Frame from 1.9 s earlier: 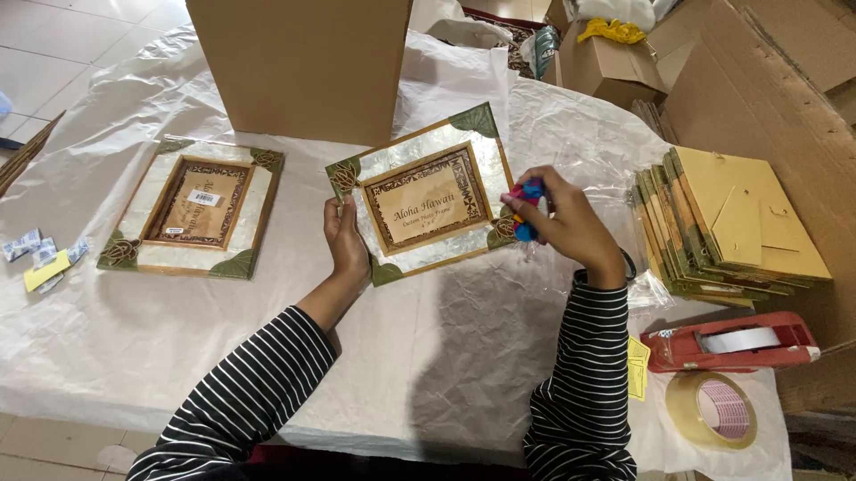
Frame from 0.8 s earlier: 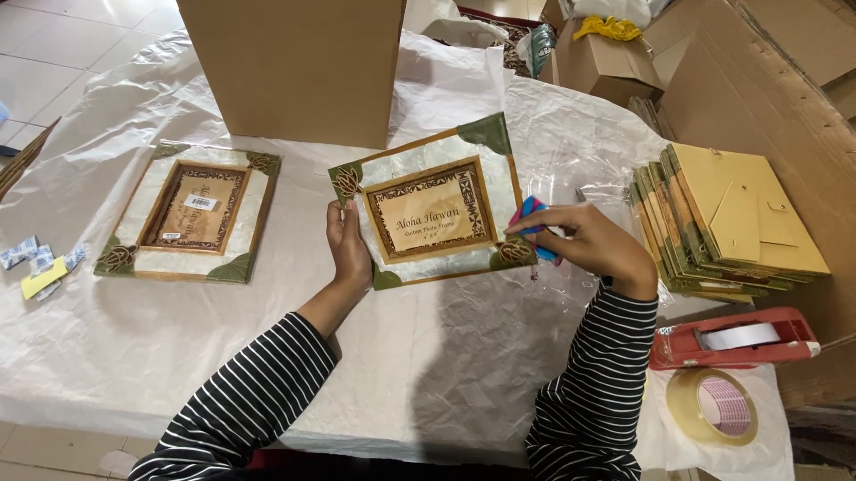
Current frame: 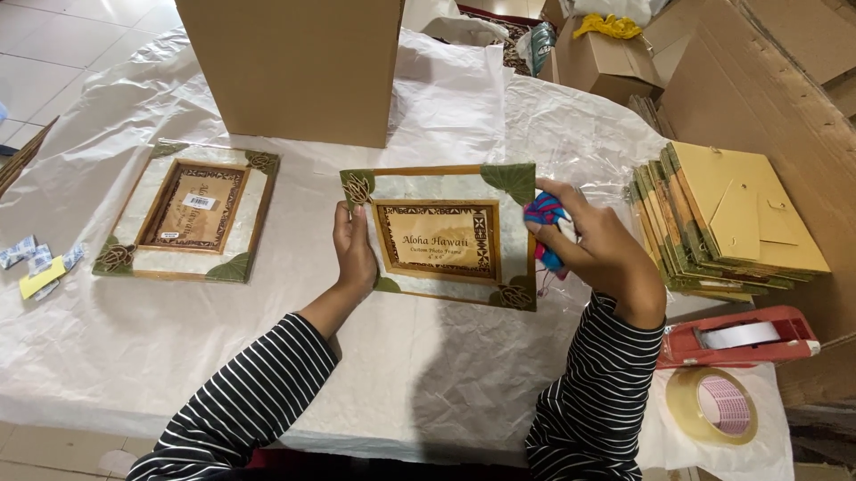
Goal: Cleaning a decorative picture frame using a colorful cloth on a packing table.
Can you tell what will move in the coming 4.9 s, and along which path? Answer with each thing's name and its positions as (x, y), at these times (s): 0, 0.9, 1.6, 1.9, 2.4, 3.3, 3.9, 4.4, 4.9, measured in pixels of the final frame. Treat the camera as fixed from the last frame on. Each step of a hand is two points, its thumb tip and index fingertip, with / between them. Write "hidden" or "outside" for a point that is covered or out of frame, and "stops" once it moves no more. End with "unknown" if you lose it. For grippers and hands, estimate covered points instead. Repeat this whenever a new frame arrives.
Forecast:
decorative Aloha Hawaii picture frame: (439, 239) (450, 241) (468, 257) (474, 262) stops
colorful cleaning cloth: (547, 227) (561, 207) (575, 221) (568, 226) (561, 228) (454, 231) (448, 220) (451, 229) (502, 238)
left hand: (355, 201)/(364, 206) (366, 208)/(374, 209) (390, 221)/(395, 218) (398, 227)/(402, 224) (396, 228)/(401, 225) (399, 232)/(405, 229) stops
right hand: (535, 225)/(533, 184) (552, 199)/(546, 174) (562, 221)/(550, 207) (556, 235)/(545, 225) (551, 234)/(537, 226) (451, 232)/(432, 204) (436, 230)/(445, 208) (441, 232)/(446, 219) (491, 243)/(491, 231)

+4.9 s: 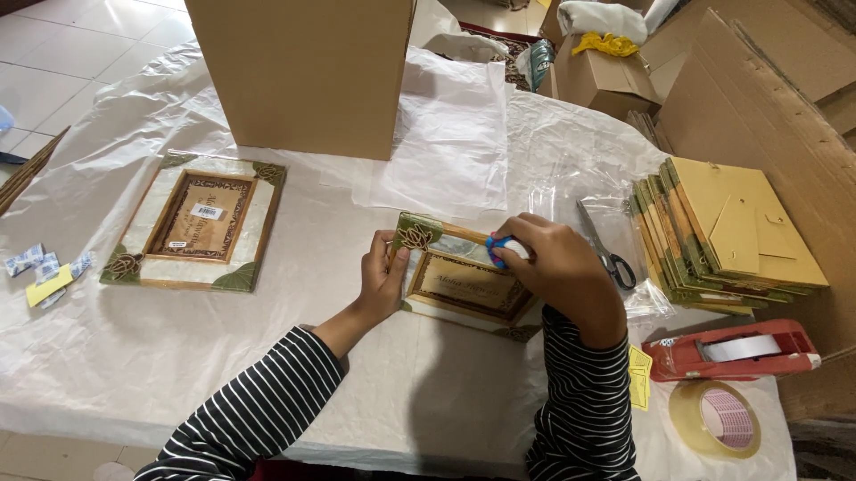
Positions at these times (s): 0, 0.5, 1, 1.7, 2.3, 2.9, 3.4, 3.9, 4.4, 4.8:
decorative Aloha Hawaii picture frame: (481, 275) (484, 275) (484, 276) (483, 274) (480, 275) (470, 262) (448, 229) (441, 216) (429, 213) (432, 215)
colorful cleaning cloth: (506, 250) (542, 256) (562, 251) (457, 235) (533, 255) (598, 222) (544, 211) (537, 213) (527, 215) (527, 211)
left hand: (403, 248)/(408, 244) (404, 245)/(410, 243) (405, 243)/(412, 240) (406, 244)/(412, 240) (404, 246)/(409, 244) (391, 230)/(397, 227) (362, 216)/(372, 223) (356, 215)/(365, 225) (354, 223)/(366, 229) (356, 229)/(374, 227)
right hand: (495, 254)/(494, 243) (537, 260)/(534, 249) (550, 251)/(547, 237) (449, 242)/(449, 231) (524, 256)/(523, 243) (592, 214)/(591, 203) (538, 200)/(540, 192) (529, 202)/(534, 197) (519, 207)/(525, 199) (518, 212)/(517, 180)

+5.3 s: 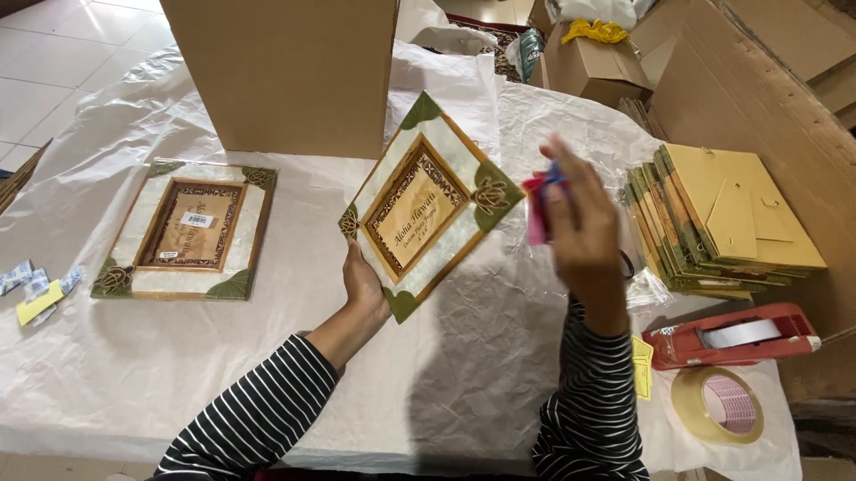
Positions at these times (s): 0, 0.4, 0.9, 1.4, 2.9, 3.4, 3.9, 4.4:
decorative Aloha Hawaii picture frame: (420, 210) (428, 212) (413, 202) (398, 191) (330, 244) (374, 245) (389, 246) (397, 255)
colorful cleaning cloth: (542, 203) (504, 188) (410, 237) (392, 331) (397, 298) (404, 253) (377, 280) (456, 218)
left hand: (353, 234)/(363, 229) (368, 234)/(379, 241) (368, 243)/(396, 241) (363, 226)/(397, 232) (344, 290)/(364, 287) (344, 300)/(369, 296) (337, 291)/(368, 284) (344, 285)/(376, 278)
right hand: (556, 187)/(553, 139) (491, 196)/(491, 155) (418, 255)/(408, 247) (387, 336)/(378, 329) (392, 280)/(387, 279) (411, 232)/(409, 234) (364, 318)/(354, 322) (452, 216)/(441, 218)

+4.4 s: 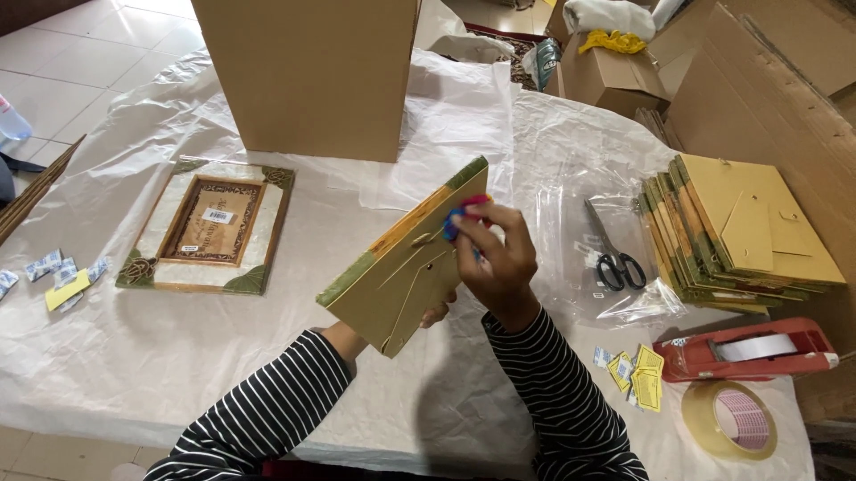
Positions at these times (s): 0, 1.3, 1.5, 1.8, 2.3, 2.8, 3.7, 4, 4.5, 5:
decorative Aloha Hawaii picture frame: (408, 257) (446, 258) (474, 252) (474, 250) (468, 241) (468, 244) (448, 229) (439, 226) stops
colorful cleaning cloth: (467, 219) (470, 245) (485, 232) (484, 242) (444, 226) (525, 204) (428, 272) (414, 293) (427, 299) (457, 268)
left hand: (355, 284)/(386, 278) (385, 217)/(420, 214) (364, 214)/(424, 201) (439, 260)/(442, 227) (433, 269)/(430, 247) (434, 270)/(430, 247) (409, 243)/(411, 232) (402, 235)/(406, 225) stops
right hand: (463, 217)/(453, 219) (471, 216)/(481, 222) (487, 203)/(492, 210) (477, 200)/(488, 205) (447, 235)/(432, 237) (538, 189)/(532, 186) (430, 261)/(430, 261) (415, 284)/(412, 283) (428, 289)/(426, 285) (450, 256)/(448, 252)

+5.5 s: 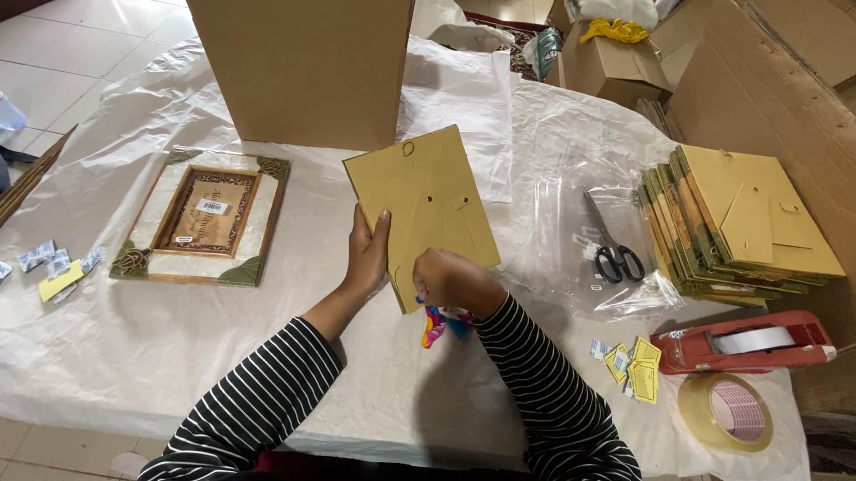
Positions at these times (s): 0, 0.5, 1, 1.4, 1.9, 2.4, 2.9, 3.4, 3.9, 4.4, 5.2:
decorative Aloha Hawaii picture frame: (423, 214) (425, 214) (426, 214) (428, 215) (431, 215) (447, 221) (468, 234) (475, 240) (470, 237) (476, 243) (477, 244)
colorful cleaning cloth: (443, 322) (481, 262) (467, 247) (486, 281) (489, 236) (502, 200) (537, 189) (503, 203) (497, 183) (503, 184) (531, 215)
left hand: (383, 208)/(389, 201) (389, 207)/(393, 200) (394, 211)/(399, 203) (393, 212)/(397, 202) (398, 216)/(403, 210) (412, 235)/(412, 223) (426, 263)/(424, 242) (427, 270)/(426, 248) (424, 266)/(424, 242) (428, 273)/(426, 250) (431, 278)/(427, 259)
right hand: (428, 301)/(426, 298) (474, 236)/(474, 234) (465, 219)/(467, 213) (479, 256)/(481, 253) (499, 208)/(498, 205) (510, 172)/(512, 174) (555, 155)/(559, 160) (497, 183)/(498, 187) (488, 191)/(474, 194) (474, 204)/(465, 202) (515, 195)/(498, 193)

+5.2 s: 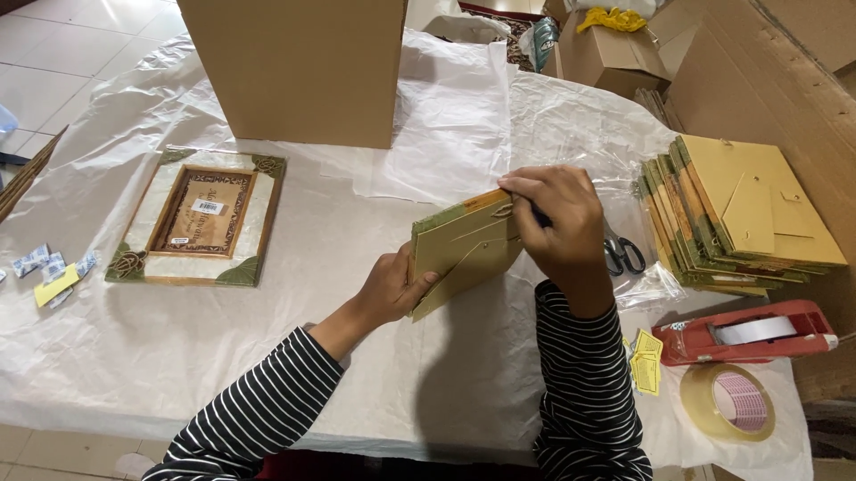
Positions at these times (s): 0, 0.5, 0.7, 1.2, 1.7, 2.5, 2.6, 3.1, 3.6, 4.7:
colorful cleaning cloth: (535, 211) (527, 178) (515, 177) (510, 178) (535, 169) (559, 179) (562, 180) (516, 196) stops
right hand: (519, 190)/(501, 189) (502, 194)/(494, 193) (489, 199)/(480, 197) (475, 206)/(470, 207) (517, 190)/(501, 191) (568, 169)/(552, 169) (568, 170)/(551, 172) (501, 210)/(500, 219) (503, 212)/(494, 218) (507, 214)/(494, 228)

